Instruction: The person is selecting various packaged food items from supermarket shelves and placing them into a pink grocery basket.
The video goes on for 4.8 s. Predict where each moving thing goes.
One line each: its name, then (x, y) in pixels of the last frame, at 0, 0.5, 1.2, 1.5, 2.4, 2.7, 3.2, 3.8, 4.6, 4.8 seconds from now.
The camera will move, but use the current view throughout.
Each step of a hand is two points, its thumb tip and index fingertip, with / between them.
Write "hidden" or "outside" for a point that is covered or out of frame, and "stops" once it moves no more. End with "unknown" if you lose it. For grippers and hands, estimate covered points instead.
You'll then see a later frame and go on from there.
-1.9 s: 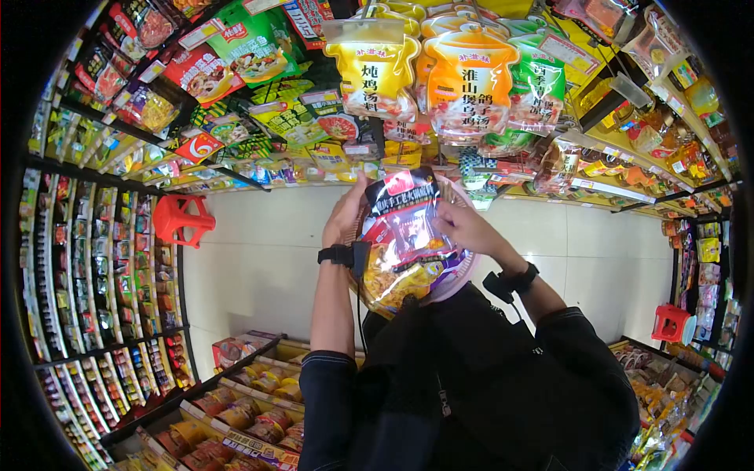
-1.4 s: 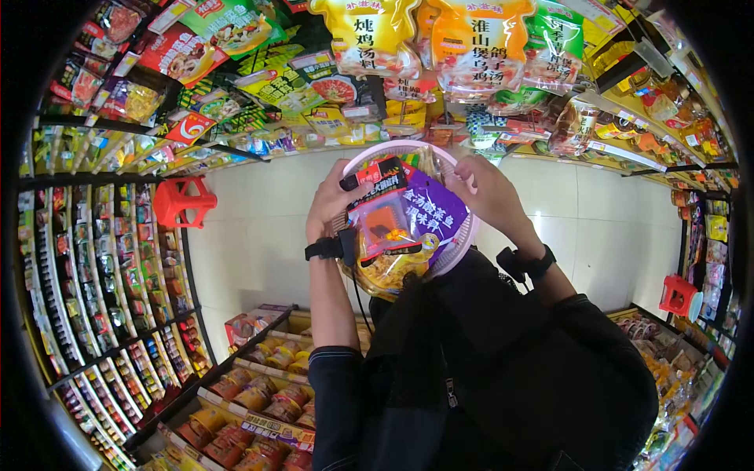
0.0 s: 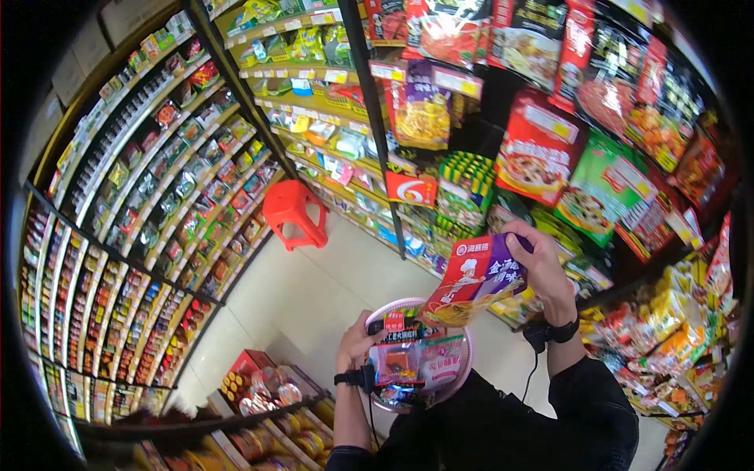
pink plastic basket: (415, 356) (348, 285) (293, 229) (292, 220) (302, 211) (299, 209) (287, 217) (257, 212) (243, 164) (245, 160)
purple and red seasoning packet: (475, 278) (397, 137) (404, 120) (404, 109) (419, 117) (427, 120) (408, 115) stops
black-topped clear hot pot base packet: (397, 350) (329, 283) (283, 222) (282, 214) (292, 208) (290, 206) (278, 214) (247, 213) (236, 163) (241, 158)
white and pink seasoning packet: (444, 363) (373, 291) (309, 236) (307, 228) (317, 217) (314, 215) (302, 222) (258, 204) (262, 122) (264, 99)
left hand: (387, 329)/(378, 317) (321, 260)/(316, 252) (283, 204)/(283, 196) (281, 197)/(282, 188) (290, 190)/(291, 183) (289, 188)/(290, 181) (274, 198)/(275, 192) (243, 200)/(242, 197) (236, 155)/(239, 149) (241, 149)/(246, 142)
right hand: (506, 235)/(499, 237) (399, 101)/(402, 103) (415, 82)/(418, 77) (418, 78)/(422, 70) (434, 78)/(438, 72) (435, 79)/(447, 75) (321, 214)/(324, 208) (263, 198)/(268, 196) (268, 117)/(269, 119) (269, 90)/(276, 91)

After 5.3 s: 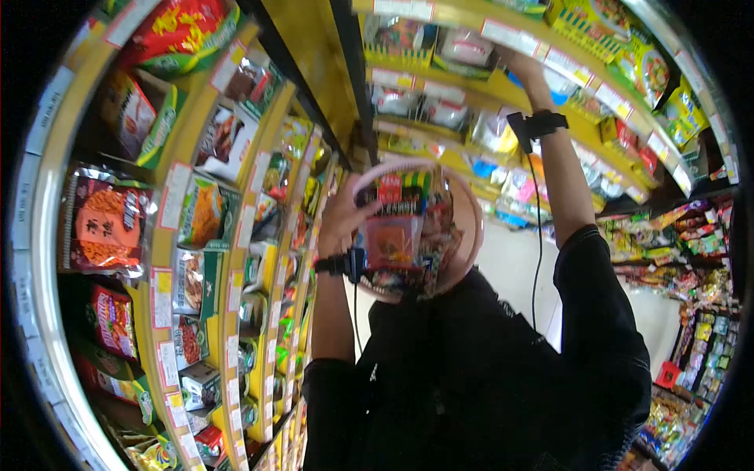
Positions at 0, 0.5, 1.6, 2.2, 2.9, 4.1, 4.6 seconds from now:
pink plastic basket: (416, 231) (430, 250) (514, 269) (589, 288) (640, 311) (669, 338) (685, 330)
black-topped clear hot pot base packet: (390, 226) (412, 245) (492, 260) (583, 272) (661, 311) (697, 371) hidden
blue and white meat tenderizer pouch: hidden hidden hidden hidden (639, 299) (672, 334) (686, 324)
cream and red dipping sauce pouch: (438, 210) (460, 241) (549, 244) (608, 301) (638, 333) (665, 351) (683, 341)
dark blue checker-edged seasoning packet: (395, 283) (409, 296) (499, 310) (570, 311) (631, 306) (667, 333) (682, 328)
left hand: (381, 201)/(366, 176) (409, 217)/(398, 189) (497, 237)/(491, 209) (598, 257)/(599, 234) (656, 291)/(652, 284) (681, 325)/(681, 324) (693, 313)/(693, 312)
right hand: (490, 45)/(491, 41) (473, 223)/(477, 218) (569, 243)/(576, 232) (612, 303)/(623, 292) (661, 320)/(659, 319) (696, 377)/(695, 377) unknown

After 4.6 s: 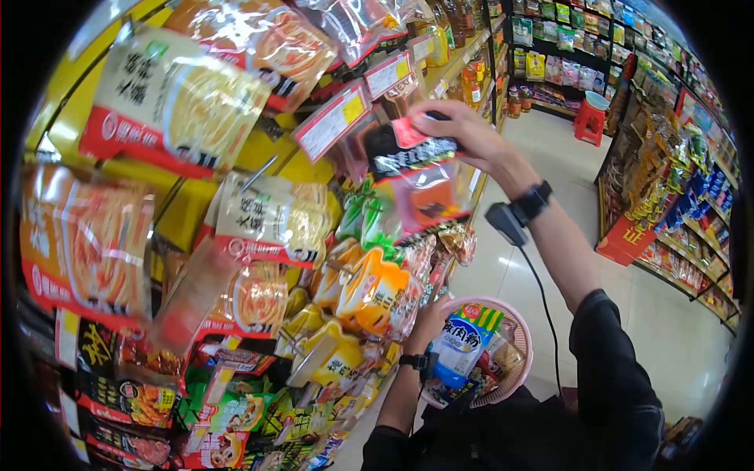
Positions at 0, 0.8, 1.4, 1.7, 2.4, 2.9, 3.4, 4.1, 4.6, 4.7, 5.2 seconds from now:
pink plastic basket: (477, 353) (487, 329) (479, 346) (473, 351) (463, 362) (447, 405) outside outside outside outside outside
black-topped clear hot pot base packet: (418, 177) (368, 141) hidden hidden (364, 148) (375, 165) hidden hidden hidden hidden hidden
blue and white meat tenderizer pouch: (464, 345) (476, 340) (469, 353) (461, 357) (450, 369) (435, 410) outside outside outside outside outside
cream and red dipping sauce pouch: (503, 357) (504, 310) (495, 322) (490, 326) (481, 338) (467, 383) hidden hidden hidden outside outside
dark blue checker-edged seasoning packet: (454, 391) (515, 355) (511, 372) (502, 378) (490, 386) (475, 430) outside outside outside outside outside
left hand: (452, 304)/(451, 298) (434, 339)/(419, 331) (427, 355)/(418, 355) (419, 359)/(409, 359) (408, 368)/(399, 366) (391, 414)/(381, 408) outside outside outside outside unknown
right hand: (415, 118)/(403, 119) (366, 98)/(355, 85) (383, 84)/(369, 73) (382, 83)/(367, 72) (362, 85)/(358, 73) (424, 202)/(424, 164) outside/(383, 466) outside outside outside outside

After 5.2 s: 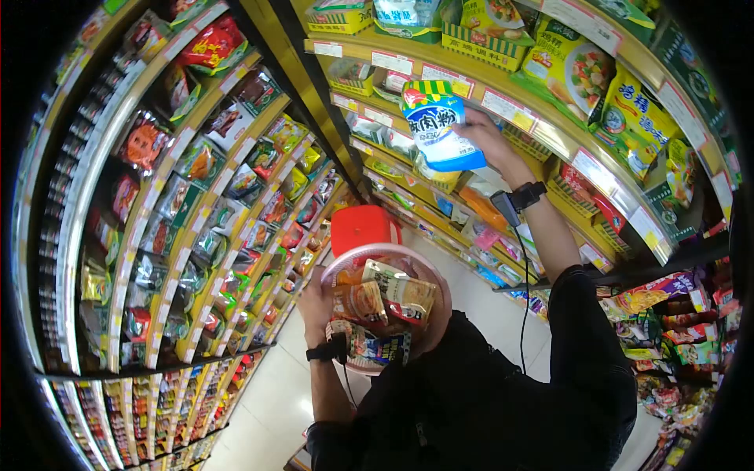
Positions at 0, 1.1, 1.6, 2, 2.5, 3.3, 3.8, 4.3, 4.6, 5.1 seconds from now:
pink plastic basket: (385, 309) (369, 254) (384, 291) (401, 316) (483, 367) (585, 434) (621, 432) (632, 429) (633, 429) (642, 427)
blue and white meat tenderizer pouch: (442, 126) (469, 118) (471, 115) (471, 115) (471, 115) hidden hidden hidden hidden hidden
cream and red dipping sauce pouch: (399, 294) (393, 244) (397, 276) (421, 312) (517, 388) (603, 466) hidden hidden hidden hidden
orange and red dipping sauce pouch: (358, 303) (350, 241) (370, 272) (392, 294) (485, 343) (596, 425) (629, 424) (642, 414) (642, 415) (650, 415)
dark blue checker-edged seasoning packet: (371, 347) (351, 287) (358, 316) (372, 335) (450, 379) (578, 424) (617, 425) (625, 435) (625, 439) (633, 438)
left hand: (330, 274)/(327, 269) (333, 207)/(331, 196) (360, 234)/(360, 227) (399, 256)/(398, 251) (506, 309)/(502, 297) (618, 417)/(617, 409) (644, 419)/(643, 412) (654, 403)/(651, 395) (655, 403)/(651, 395) (662, 403)/(659, 395)
right hand: (454, 126)/(446, 114) (492, 130)/(506, 126) (417, 276)/(415, 260) (429, 322)/(444, 297) (525, 393)/(531, 380) outside/(605, 470) unknown

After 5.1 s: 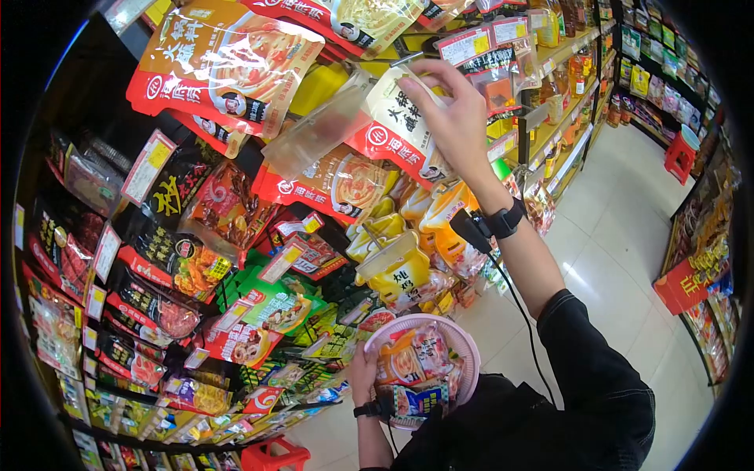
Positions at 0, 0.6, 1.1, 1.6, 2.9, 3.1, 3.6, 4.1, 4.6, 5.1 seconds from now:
pink plastic basket: (421, 371) (413, 367) (407, 369) (399, 384) (394, 379) (397, 377) (371, 416) outside outside outside
orange and red dipping sauce pouch: (398, 359) (393, 357) (387, 361) (379, 378) (395, 366) (400, 361) (369, 407) (309, 470) outside outside
dark blue checker-edged seasoning packet: (416, 400) (413, 395) (408, 398) (403, 413) (396, 407) (397, 407) (379, 451) (267, 449) (225, 458) (171, 420)
left hand: (375, 343)/(368, 344) (367, 339)/(357, 338) (361, 345)/(351, 340) (355, 359)/(349, 360) (345, 351)/(345, 350) (346, 351)/(346, 352) (327, 404)/(330, 407) outside outside outside
right hand: (407, 83)/(413, 73) (401, 84)/(392, 75) (435, 214)/(435, 194) (398, 377)/(405, 368) (418, 357)/(416, 341) (404, 388)/(396, 377) (390, 447)/(381, 440) (263, 442)/(255, 436) (225, 460)/(221, 454) (168, 417)/(165, 411)

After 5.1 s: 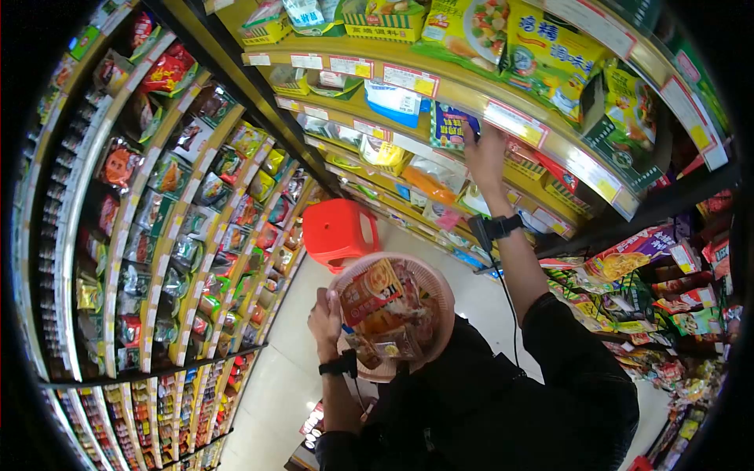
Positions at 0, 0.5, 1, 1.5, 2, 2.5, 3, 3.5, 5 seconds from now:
pink plastic basket: (391, 317) (366, 273) (386, 309) (451, 377) (519, 435) (575, 455) (612, 453) (633, 453) (652, 437)
orange and red dipping sauce pouch: (371, 292) (360, 245) (394, 280) (471, 358) (539, 415) (591, 445) (616, 455) (641, 447) (660, 429)
beige beef tallow hot pot base packet: (392, 344) (353, 304) (358, 325) (409, 369) outside outside outside hidden hidden
left hand: (334, 289)/(330, 293) (328, 228)/(324, 228) (376, 251)/(372, 246) (485, 331)/(478, 316) (561, 410)/(560, 394) (603, 442)/(605, 432) (630, 448)/(631, 440) (654, 434)/(655, 430) (667, 414)/(670, 406)
right hand: (467, 123)/(476, 113) (456, 142)/(475, 124) (378, 310)/(387, 292) (417, 374)/(431, 367) outside outside outside unknown

